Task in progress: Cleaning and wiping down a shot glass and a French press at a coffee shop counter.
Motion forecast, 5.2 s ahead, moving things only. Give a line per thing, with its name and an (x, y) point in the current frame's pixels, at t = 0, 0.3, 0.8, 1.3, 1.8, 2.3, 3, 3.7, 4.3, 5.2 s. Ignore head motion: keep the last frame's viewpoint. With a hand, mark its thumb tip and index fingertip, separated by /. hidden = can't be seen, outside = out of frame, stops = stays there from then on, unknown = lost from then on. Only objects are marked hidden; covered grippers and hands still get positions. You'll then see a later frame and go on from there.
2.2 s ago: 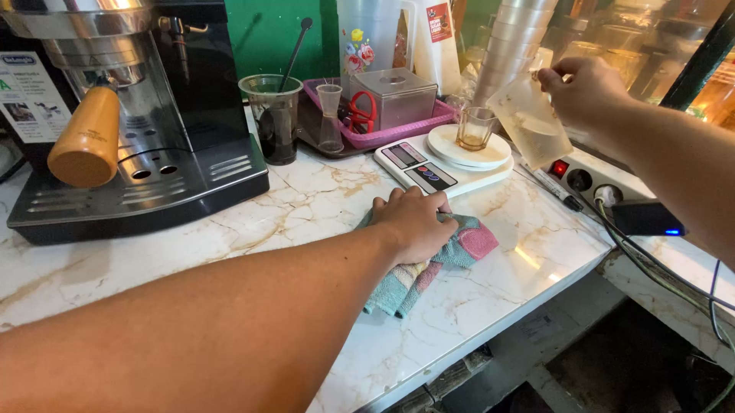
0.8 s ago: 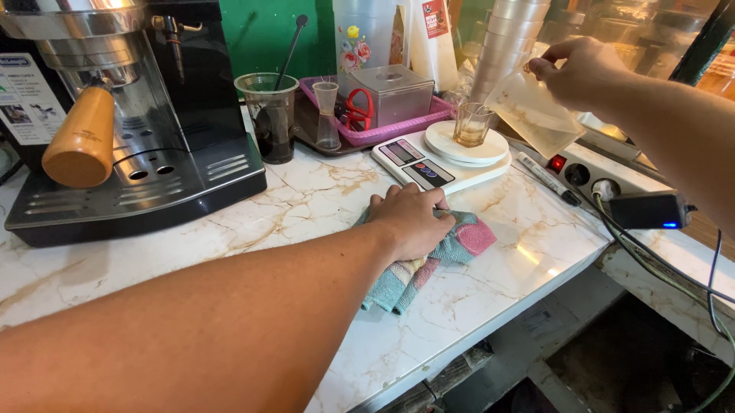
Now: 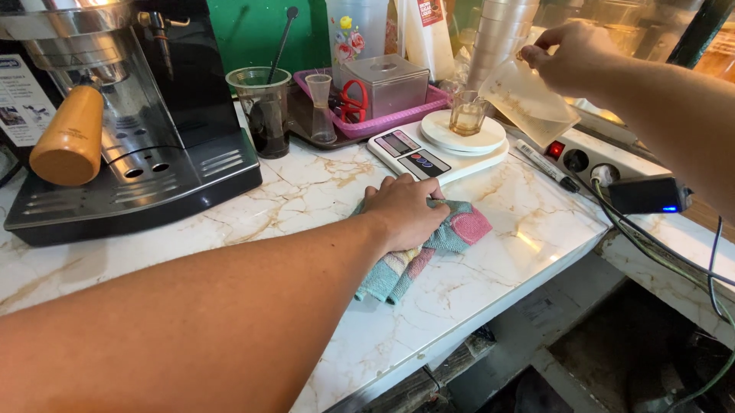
translucent plastic measuring jug: (528, 102) (531, 98) (530, 89) (528, 96) (535, 131) (531, 95) (510, 88) (514, 92) (513, 90) (531, 106)
right hand: (522, 51)/(534, 59) (521, 46)/(534, 53) (522, 39)/(532, 40) (561, 58)/(555, 76) (579, 104)/(563, 124) (560, 54)/(556, 73) (522, 34)/(526, 48) (517, 32)/(526, 46) (516, 33)/(525, 47) (576, 71)/(564, 96)

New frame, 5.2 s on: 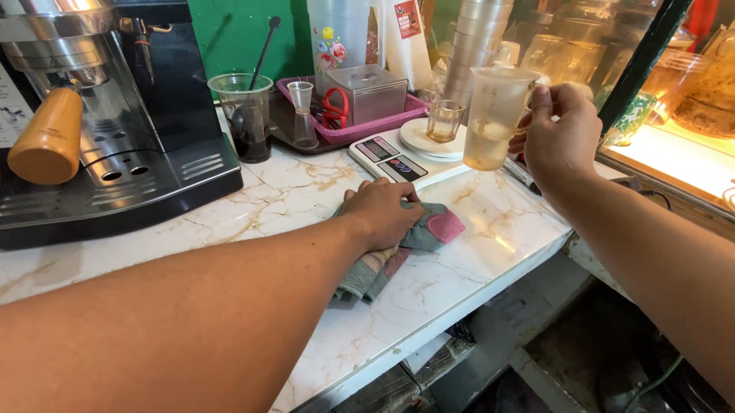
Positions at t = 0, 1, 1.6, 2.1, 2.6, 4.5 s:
translucent plastic measuring jug: (496, 117) (492, 164) (503, 157) stops
small faceted shot glass: (443, 120) (443, 120) (443, 120) (443, 120) (443, 120) (427, 92)
teal and pink cloth: (399, 245) (397, 247) (383, 249) (317, 248) (324, 271) (360, 255)
left hand: (422, 212)/(415, 207) (423, 213)/(417, 204) (386, 247)/(369, 212) (268, 179)/(312, 194) (292, 219)/(299, 211) (355, 273)/(330, 225)
right hand: (536, 86)/(527, 108) (530, 150)/(517, 162) (406, 229)/(433, 198) (297, 200)/(307, 185) (313, 230)/(288, 228) (445, 59)/(447, 44)

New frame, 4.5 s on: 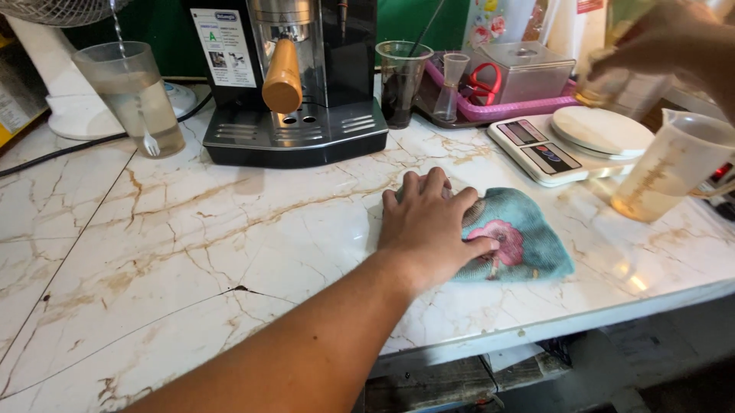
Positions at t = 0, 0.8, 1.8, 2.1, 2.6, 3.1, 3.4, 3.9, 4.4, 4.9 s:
small faceted shot glass: (599, 80) (387, 204) (381, 213) (382, 211) (384, 216) (380, 217) (378, 215) (283, 224) (192, 147) (182, 51)
teal and pink cloth: (503, 236) (376, 320) (310, 344) (310, 343) (309, 340) (301, 339) (284, 325) (114, 272) (78, 254) (69, 251)
left hand: (496, 253)/(475, 201) (356, 343)/(346, 270) (291, 369)/(284, 294) (294, 365)/(285, 291) (289, 358)/(278, 301) (285, 359)/(274, 300) (262, 348)/(249, 289) (99, 295)/(66, 258) (62, 273)/(30, 241) (54, 269)/(20, 233)
right hand: (648, 41)/(654, 24) (371, 224)/(393, 176) (337, 255)/(397, 234) (341, 252)/(401, 234) (343, 254)/(397, 233) (334, 257)/(393, 236) (334, 252)/(394, 238) (236, 263)/(289, 234) (138, 180)/(191, 155) (139, 69)/(196, 40)

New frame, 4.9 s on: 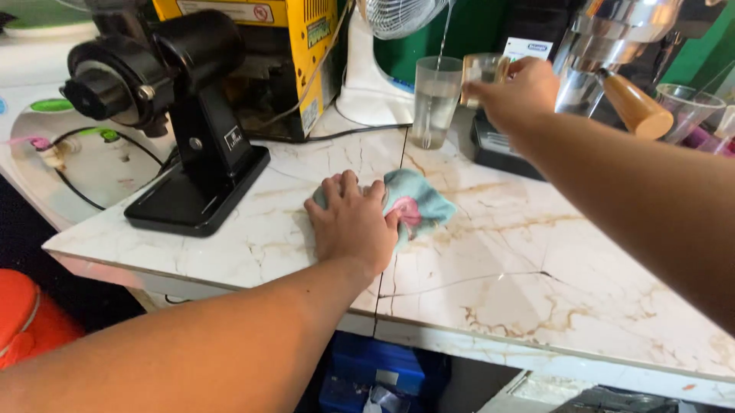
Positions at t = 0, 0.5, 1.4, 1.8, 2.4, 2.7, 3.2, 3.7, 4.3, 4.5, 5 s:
small faceted shot glass: (483, 79) (481, 71) (475, 48) (473, 54) (473, 41) (475, 79) (384, 147) (437, 192) (617, 306) (674, 290) (661, 226)
teal and pink cloth: (404, 206) (429, 212) (434, 211) (434, 209) (436, 208) (435, 209) (426, 209) (516, 186) (679, 347) (687, 309) (667, 255)
left hand: (396, 216)/(376, 187) (421, 218)/(411, 184) (434, 218)/(415, 180) (432, 216)/(416, 178) (433, 215)/(416, 177) (439, 219)/(413, 172) (372, 122)/(399, 148) (427, 163)/(425, 178) (686, 288)/(640, 316) (726, 259)/(691, 288) (702, 190)/(685, 210)
right hand: (469, 89)/(512, 74) (468, 81)/(503, 70) (472, 74)/(485, 36) (476, 76)/(473, 37) (474, 69)/(478, 32) (463, 84)/(483, 83) (426, 188)/(426, 169) (546, 168)/(520, 182) (641, 320)/(649, 273) (655, 275)/(670, 254) (674, 229)/(673, 216)

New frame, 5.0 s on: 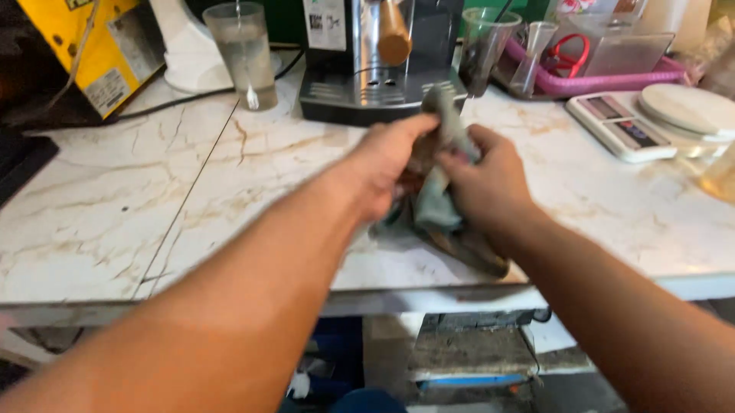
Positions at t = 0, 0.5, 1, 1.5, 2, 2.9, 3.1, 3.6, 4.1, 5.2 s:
small faceted shot glass: (423, 154) (420, 128) (407, 142) hidden hidden hidden hidden hidden hidden hidden
teal and pink cloth: (443, 181) (446, 159) (433, 151) (437, 154) (443, 159) (444, 169) (439, 176) (449, 167) (454, 160) (460, 149)
left hand: (441, 109)/(444, 133) (436, 102)/(447, 108) (412, 111)/(438, 112) (419, 104)/(443, 118) (425, 104)/(438, 120) (410, 125)/(411, 141) (406, 130)/(409, 145) (432, 115)/(443, 130) (437, 109)/(458, 120) (447, 103)/(466, 119)
right hand: (439, 154)/(447, 140) (446, 143)/(458, 137) (445, 151)/(462, 136) (444, 156)/(461, 139) (451, 160)/(461, 141) (449, 167)/(468, 151) (448, 172)/(463, 151) (459, 167)/(465, 150) (466, 157)/(473, 143) (469, 159)/(481, 140)

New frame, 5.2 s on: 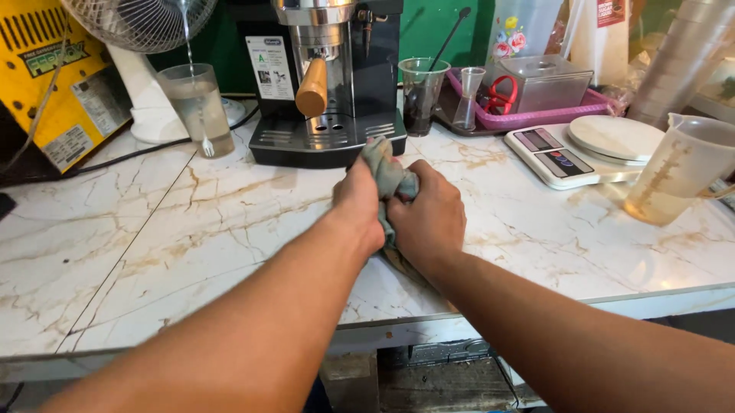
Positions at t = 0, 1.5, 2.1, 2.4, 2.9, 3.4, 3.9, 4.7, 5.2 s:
small faceted shot glass: hidden hidden (382, 184) (361, 174) hidden hidden hidden (445, 125) hidden
teal and pink cloth: (388, 189) (396, 193) (408, 196) (435, 178) (420, 161) (408, 158) (427, 143) (472, 153) (458, 167)
left hand: (375, 147)/(395, 161) (395, 155)/(406, 166) (377, 161)/(392, 168) (347, 150)/(364, 155) (407, 143)/(417, 163) (427, 138)/(444, 160) (413, 137)/(429, 155) (470, 135)/(469, 146) (453, 154)/(432, 145)
right hand: (396, 199)/(408, 181) (403, 196)/(418, 180) (401, 189)/(421, 184) (444, 135)/(444, 138) (422, 131)/(417, 135) (409, 139)/(412, 131) (426, 132)/(425, 125) (494, 111)/(460, 112) (482, 126)/(453, 132)

